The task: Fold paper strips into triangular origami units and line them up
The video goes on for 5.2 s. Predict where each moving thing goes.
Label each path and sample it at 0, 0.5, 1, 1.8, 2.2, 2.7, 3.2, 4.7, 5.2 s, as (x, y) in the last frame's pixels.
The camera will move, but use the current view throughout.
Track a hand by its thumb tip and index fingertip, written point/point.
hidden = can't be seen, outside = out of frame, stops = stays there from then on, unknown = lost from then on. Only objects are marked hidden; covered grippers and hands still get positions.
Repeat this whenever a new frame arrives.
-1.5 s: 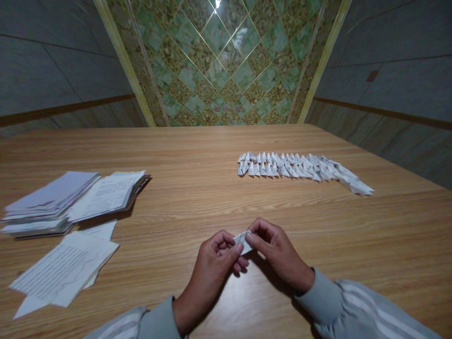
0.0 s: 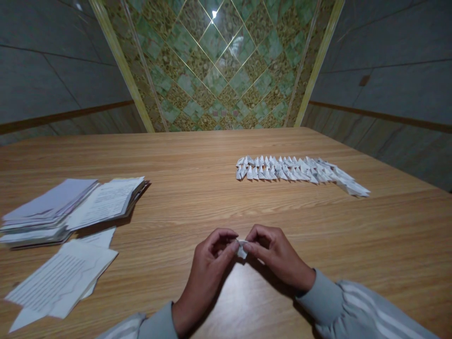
folded paper boat: (242, 249) (243, 254) (244, 240) (243, 250) (243, 253) (237, 230) (240, 232) (240, 242) (241, 238)
left hand: (239, 242)/(239, 245) (241, 242)/(240, 250) (243, 242)/(240, 246) (241, 243)/(242, 249) (242, 245)/(242, 248) (223, 224)/(222, 227) (224, 227)/(219, 230) (241, 245)/(238, 246) (239, 241)/(235, 242)
right hand: (242, 244)/(248, 252) (242, 243)/(249, 252) (242, 242)/(248, 246) (242, 245)/(243, 251) (243, 243)/(244, 248) (251, 224)/(254, 230) (248, 242)/(246, 232) (245, 245)/(245, 245) (248, 242)/(254, 251)

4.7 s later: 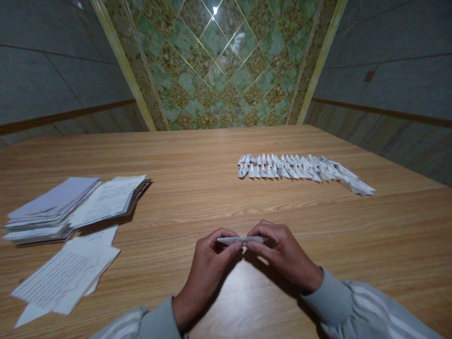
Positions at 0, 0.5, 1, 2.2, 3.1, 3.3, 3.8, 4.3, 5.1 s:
folded paper boat: (242, 241) (243, 237) (246, 241) (240, 234) (350, 190) (357, 188) (357, 186) (364, 190) (362, 191)
left hand: (242, 243)/(239, 244) (240, 240)/(237, 241) (239, 236)/(241, 243) (234, 228)/(233, 234) (232, 230)/(232, 224) (232, 231)/(231, 225) (233, 232)/(232, 225) (233, 232)/(234, 226) (111, 209)/(112, 203)
right hand: (246, 243)/(247, 244) (249, 241)/(255, 250) (248, 243)/(254, 252) (252, 233)/(253, 244) (359, 191)/(358, 193) (353, 189)/(354, 190) (351, 190)/(355, 191) (355, 189)/(363, 190) (255, 227)/(252, 229)

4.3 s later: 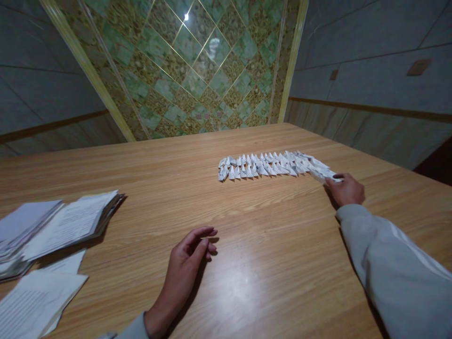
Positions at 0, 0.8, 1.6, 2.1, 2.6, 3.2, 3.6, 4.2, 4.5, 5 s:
small printed paper sheet: (72, 222) (72, 222) (70, 225) (131, 220) (222, 262) (222, 247) (224, 251) (223, 253) stops
left hand: (211, 237)/(213, 231) (75, 233)/(77, 226) (57, 233)/(60, 238) (129, 242)/(140, 235) (227, 300)/(225, 277) (216, 293)/(227, 259) (220, 299)/(229, 267) (221, 304)/(227, 266) (224, 318)/(230, 267) (228, 316)/(232, 267)
right hand: (326, 179)/(333, 179) (232, 229)/(230, 232) (227, 239)/(224, 242) (225, 244)/(216, 220) (241, 263)/(240, 270) (235, 247)/(245, 258) (235, 250)/(245, 256) (236, 248)/(242, 251) (236, 248)/(242, 250) (232, 277)/(238, 276)

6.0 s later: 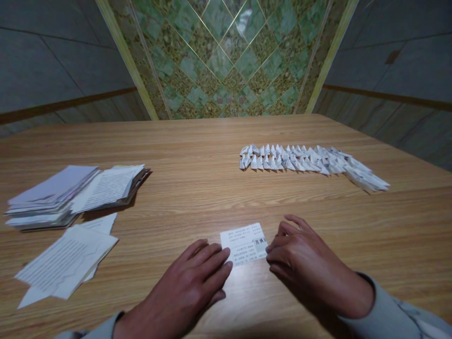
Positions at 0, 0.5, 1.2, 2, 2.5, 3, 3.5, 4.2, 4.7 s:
small printed paper sheet: (244, 244) (243, 232) (241, 231) (251, 243) (247, 236) stops
left hand: (226, 287)/(234, 268) (232, 247)/(231, 257) (229, 230)/(231, 239) (237, 270)/(245, 259) (232, 272)/(246, 252) (232, 271)/(241, 258) (237, 275)/(249, 252) stops
right hand: (270, 258)/(281, 271) (249, 248)/(249, 250) (278, 211)/(274, 221) (263, 249)/(263, 256) (254, 234)/(260, 238) (252, 234)/(259, 235) (251, 233)/(260, 232) (256, 228)/(255, 223) (261, 249)/(264, 259)

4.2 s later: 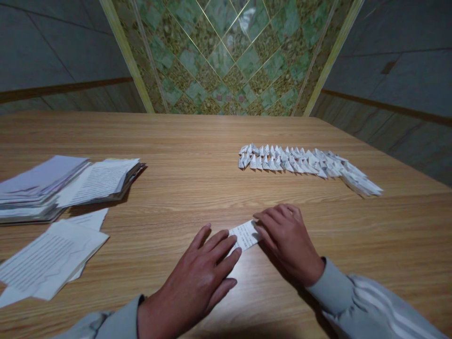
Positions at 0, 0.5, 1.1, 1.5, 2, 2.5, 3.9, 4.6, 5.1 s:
small printed paper sheet: (244, 235) (245, 235) (235, 240) (237, 238) (240, 252) (238, 250) (235, 245) (238, 243) (240, 247)
left hand: (235, 277)/(243, 255) (234, 277)/(243, 255) (237, 278)/(246, 268) (221, 253)/(228, 256) (239, 266)/(239, 262) (229, 263)/(233, 265) (233, 257)/(220, 255) (237, 268)/(236, 266) (233, 260)/(234, 261)
right hand: (254, 229)/(253, 224) (259, 250)/(261, 260) (243, 261)/(241, 252) (246, 247)/(246, 252) (252, 242)/(256, 250) (248, 252)/(246, 258) (242, 262)/(246, 262) (242, 262)/(239, 256) (248, 256)/(246, 258)

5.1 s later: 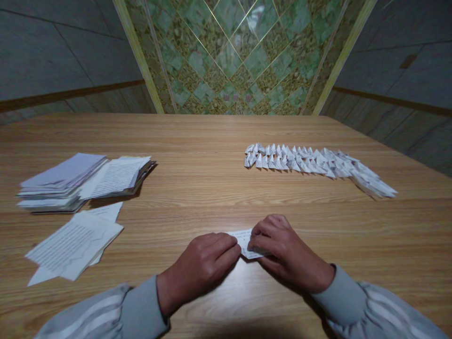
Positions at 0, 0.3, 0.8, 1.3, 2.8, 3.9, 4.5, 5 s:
left hand: (237, 255)/(239, 256) (242, 281)/(246, 262) (235, 305)/(249, 264) (233, 308)/(246, 264) outside/(256, 263) (231, 337)/(255, 267) outside/(254, 268) (234, 335)/(254, 267)
right hand: (253, 253)/(251, 254) (254, 262)/(251, 260) (253, 246)/(257, 247) (250, 243)/(257, 242) (251, 238)/(252, 235) (255, 242)/(254, 239) (253, 235)/(260, 243) (254, 238)/(254, 244)

